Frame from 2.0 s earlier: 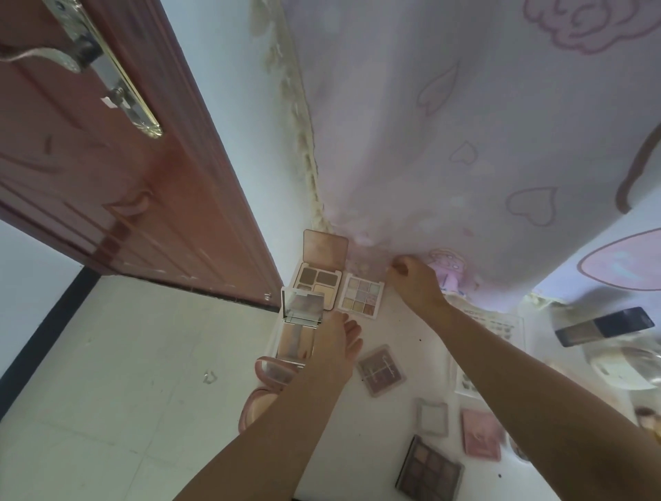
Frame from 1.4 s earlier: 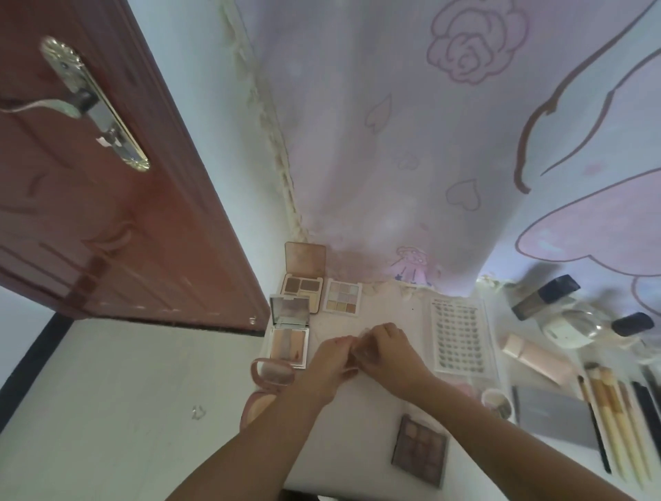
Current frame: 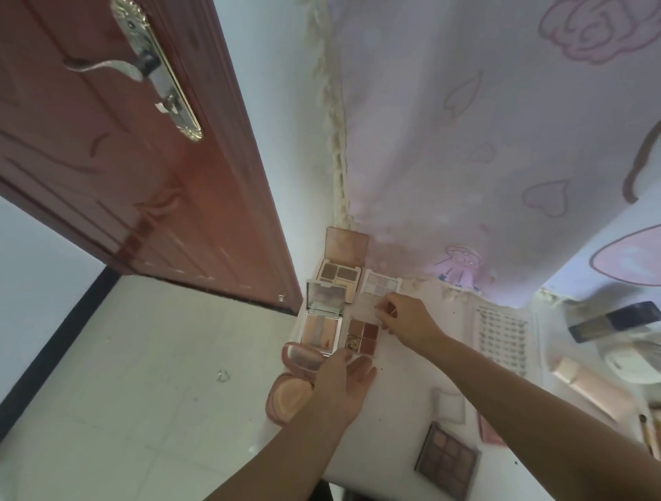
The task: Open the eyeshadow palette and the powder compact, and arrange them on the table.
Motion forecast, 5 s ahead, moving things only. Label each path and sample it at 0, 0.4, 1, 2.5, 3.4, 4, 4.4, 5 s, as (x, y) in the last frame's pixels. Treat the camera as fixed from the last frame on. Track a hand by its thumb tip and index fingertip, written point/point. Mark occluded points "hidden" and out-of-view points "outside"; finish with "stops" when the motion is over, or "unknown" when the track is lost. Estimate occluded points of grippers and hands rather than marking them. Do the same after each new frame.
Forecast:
small white square compact: (448, 405) (448, 405) (430, 387) (413, 311) stops
dark nine-pan eyeshadow palette: (446, 461) (446, 461) (446, 461) (432, 452) (361, 415) (340, 395) stops
false eyelash box: (502, 341) (502, 341) (502, 341) (502, 341) (502, 341) (502, 341) (494, 348) (473, 345)
left hand: (359, 356)/(358, 356) (405, 384)/(414, 386) (417, 376)/(431, 382) (410, 425)/(421, 419) (345, 410)/(371, 423) (357, 445)/(369, 448) (483, 350)/(470, 329) (502, 342)/(471, 318)
right hand: (380, 310)/(381, 313) (436, 375)/(430, 363) (435, 400)/(433, 386) outside/(436, 462) (376, 356)/(372, 367) (397, 333)/(391, 330) (532, 347)/(526, 346) (497, 330)/(473, 325)

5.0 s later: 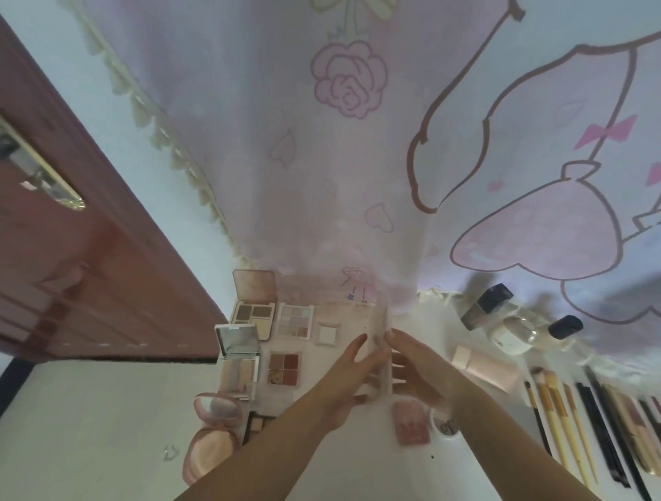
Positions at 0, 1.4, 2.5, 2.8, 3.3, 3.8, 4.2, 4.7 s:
false eyelash box: (379, 353) (382, 336) stops
pink blush compact: (411, 422) (404, 423) (317, 443) (306, 443) stops
round concealer pot: (444, 422) (444, 422) (444, 422) (444, 422) (441, 424) (429, 427) (396, 459) (354, 443)
round clear concealer lid: (445, 422) (445, 422) (445, 422) (445, 422) (441, 424) (436, 423) (403, 451) (394, 407)
left hand: (388, 345)/(370, 329) (371, 398)/(378, 384) (309, 470)/(318, 472) (282, 469)/(298, 474) (396, 441)/(406, 443) (411, 409)/(446, 436) (383, 420)/(409, 462) (375, 455)/(354, 419)
right hand: (382, 335)/(368, 335) (418, 463)/(415, 431) (322, 389)/(319, 396) (309, 395)/(307, 393) (433, 427)/(438, 409) (427, 437)/(417, 412) (403, 469)/(374, 428) (389, 416)/(392, 388)

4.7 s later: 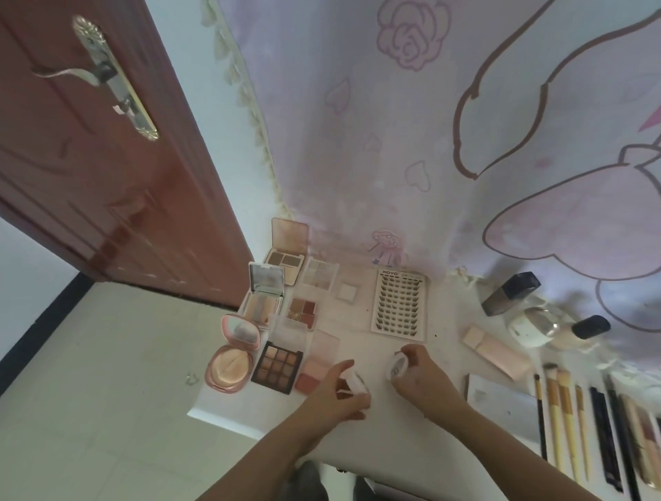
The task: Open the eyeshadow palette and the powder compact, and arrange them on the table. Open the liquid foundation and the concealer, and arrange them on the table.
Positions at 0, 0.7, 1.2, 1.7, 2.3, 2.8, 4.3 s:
round concealer pot: (354, 382) (364, 360) (370, 348) stops
silver rectangular powder compact: (504, 407) (504, 407) (487, 399) (433, 405) (377, 420) (381, 436) (398, 414)
peach cosmetic tube: (502, 355) (502, 355) (502, 355) (502, 355) (502, 355) (502, 355) (495, 341)
left hand: (371, 397)/(358, 366) (367, 354)/(370, 329) (448, 408)/(443, 389) (399, 373)/(446, 403) (376, 405)/(380, 373) (372, 419)/(388, 398) (470, 351)/(464, 321)
right hand: (391, 372)/(399, 349) (401, 361)/(409, 336) (486, 405)/(495, 415) (432, 439)/(424, 402) (361, 419)/(374, 404) (383, 433)/(383, 415) (499, 360)/(487, 330)

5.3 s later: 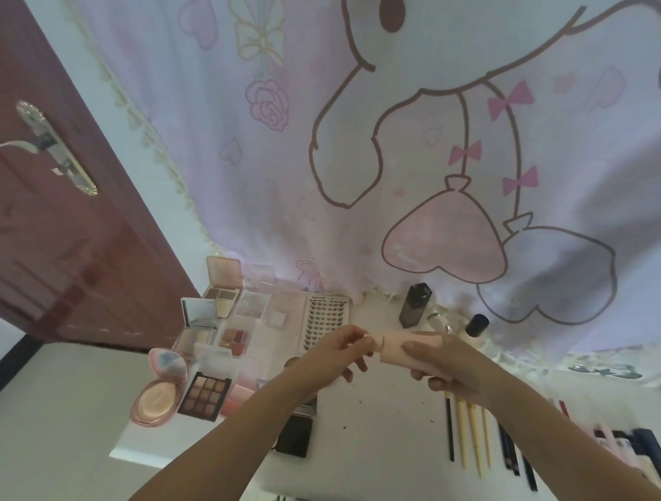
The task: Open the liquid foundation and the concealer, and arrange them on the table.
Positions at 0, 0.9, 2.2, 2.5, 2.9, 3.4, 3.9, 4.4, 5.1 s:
peach cosmetic tube: (409, 349) (389, 336) hidden (392, 311) stops
small peach tube cap: (370, 343) (360, 313) hidden (359, 310) stops
square foundation pump bottle: (412, 311) (412, 311) (412, 298) (404, 331) (382, 322) (407, 295) (412, 292) stops
black square bottle cap: (419, 294) (419, 294) (433, 282) (440, 320) (444, 296) (424, 303) (425, 310) stops
white rounded bottle: (441, 322) (441, 322) (441, 322) (441, 322) (441, 322) (441, 322) (428, 335) (412, 350) (415, 367)
shiny rose-gold bottle cap: (440, 324) (440, 324) (440, 324) (440, 324) (440, 324) (440, 324) (435, 331) (429, 340) (449, 348)
left hand: (371, 337)/(375, 345) (363, 310)/(354, 312) (418, 304)/(410, 295) (418, 339)/(408, 335) (386, 320)/(381, 316) (410, 305)/(400, 299) (424, 348)/(411, 327) (425, 361)/(419, 339) (426, 348)/(450, 378)
right hand: (399, 345)/(395, 341) (385, 334)/(385, 335) (422, 286)/(429, 280) (424, 329)/(429, 329) (434, 293)/(435, 285) (430, 305)/(426, 303) (433, 316)/(436, 315) (419, 322)/(432, 342) (445, 355)/(437, 341)

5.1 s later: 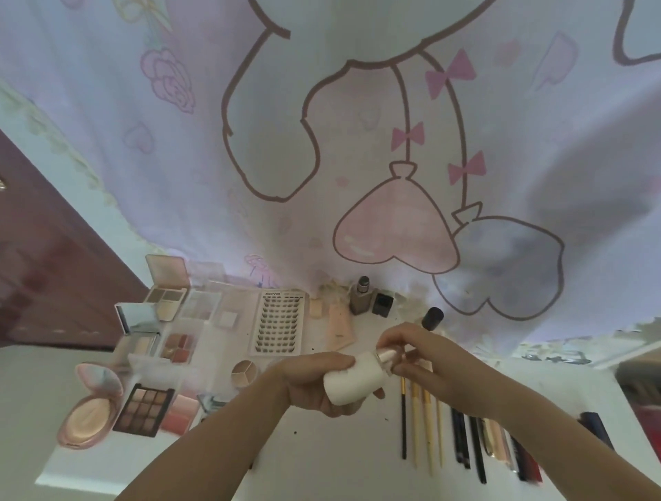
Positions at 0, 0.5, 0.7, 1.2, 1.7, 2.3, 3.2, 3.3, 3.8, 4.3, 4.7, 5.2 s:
white rounded bottle: (353, 379) (363, 382) (360, 349) (352, 313) stops
shiny rose-gold bottle cap: (388, 357) (411, 355) (419, 331) (370, 334) (375, 329) stops
beige foundation bottle: (421, 330) (421, 330) (421, 330) (421, 330) (420, 328) (403, 332) (374, 331) (371, 330) (369, 329) (363, 327) (365, 332) (362, 340)
black cap with applicator wand: (432, 318) (432, 318) (432, 318) (432, 318) (430, 316) (426, 309) (412, 319) (409, 314) (429, 304) (455, 294) (448, 288) (437, 363)
left hand: (366, 357)/(393, 386) (375, 361)/(377, 379) (368, 349)/(364, 340) (356, 320)/(345, 304) (416, 343)/(412, 318) (426, 348)/(416, 334) (400, 345)/(390, 339) (395, 343)/(387, 333) (391, 349)/(382, 331) (383, 341)/(376, 329) (385, 349)/(379, 332) (372, 348)/(370, 334)
right hand: (387, 363)/(375, 351) (402, 366)/(403, 365) (410, 338)/(413, 334) (370, 326)/(374, 326) (429, 310)/(432, 310) (406, 287)/(435, 311) (407, 302)/(409, 323) (410, 303)/(398, 303) (417, 295)/(418, 304) (448, 288)/(444, 299) (439, 277)/(437, 290) (436, 366)/(422, 352)

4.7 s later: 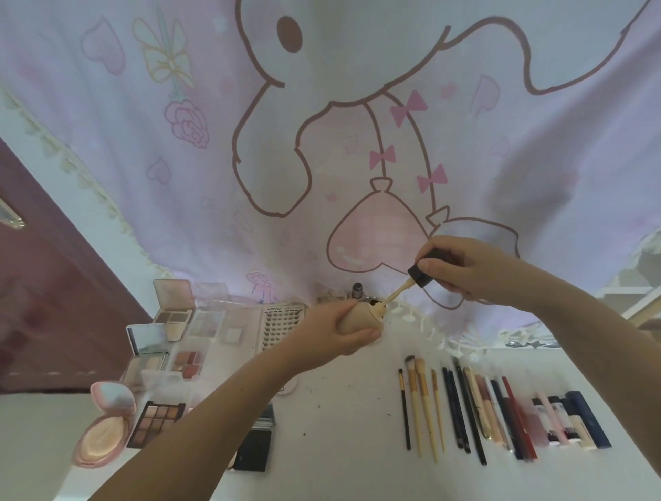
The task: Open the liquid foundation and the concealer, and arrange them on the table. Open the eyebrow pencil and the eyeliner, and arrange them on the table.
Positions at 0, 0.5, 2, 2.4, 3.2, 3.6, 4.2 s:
beige foundation bottle: (360, 321) (359, 337) (399, 327) stops
black cap with applicator wand: (424, 270) (427, 348) (417, 327) stops
thin black makeup brush: (404, 411) (404, 411) (405, 406) (370, 411) (322, 411) (297, 411) (297, 411)
angled wooden makeup brush: (414, 404) (414, 404) (419, 371) (417, 369) (324, 402) (342, 383) (342, 383)
wide wooden makeup brush: (427, 408) (427, 408) (427, 408) (427, 408) (427, 408) (438, 405) (345, 399)
slim wooden makeup brush: (438, 410) (438, 410) (438, 410) (438, 410) (438, 410) (441, 389) (372, 404)
left hand: (379, 331)/(373, 320) (369, 342)/(366, 330) (403, 386)/(391, 390) (371, 394)/(361, 395) (313, 382)/(315, 373) (428, 377)/(420, 380) (347, 393)/(338, 393)
right hand: (416, 263)/(416, 274) (427, 350)/(413, 341) (412, 386)/(409, 380) (415, 385)/(427, 374) (359, 384)/(370, 396) (446, 378)/(446, 390) (366, 391)/(374, 392)

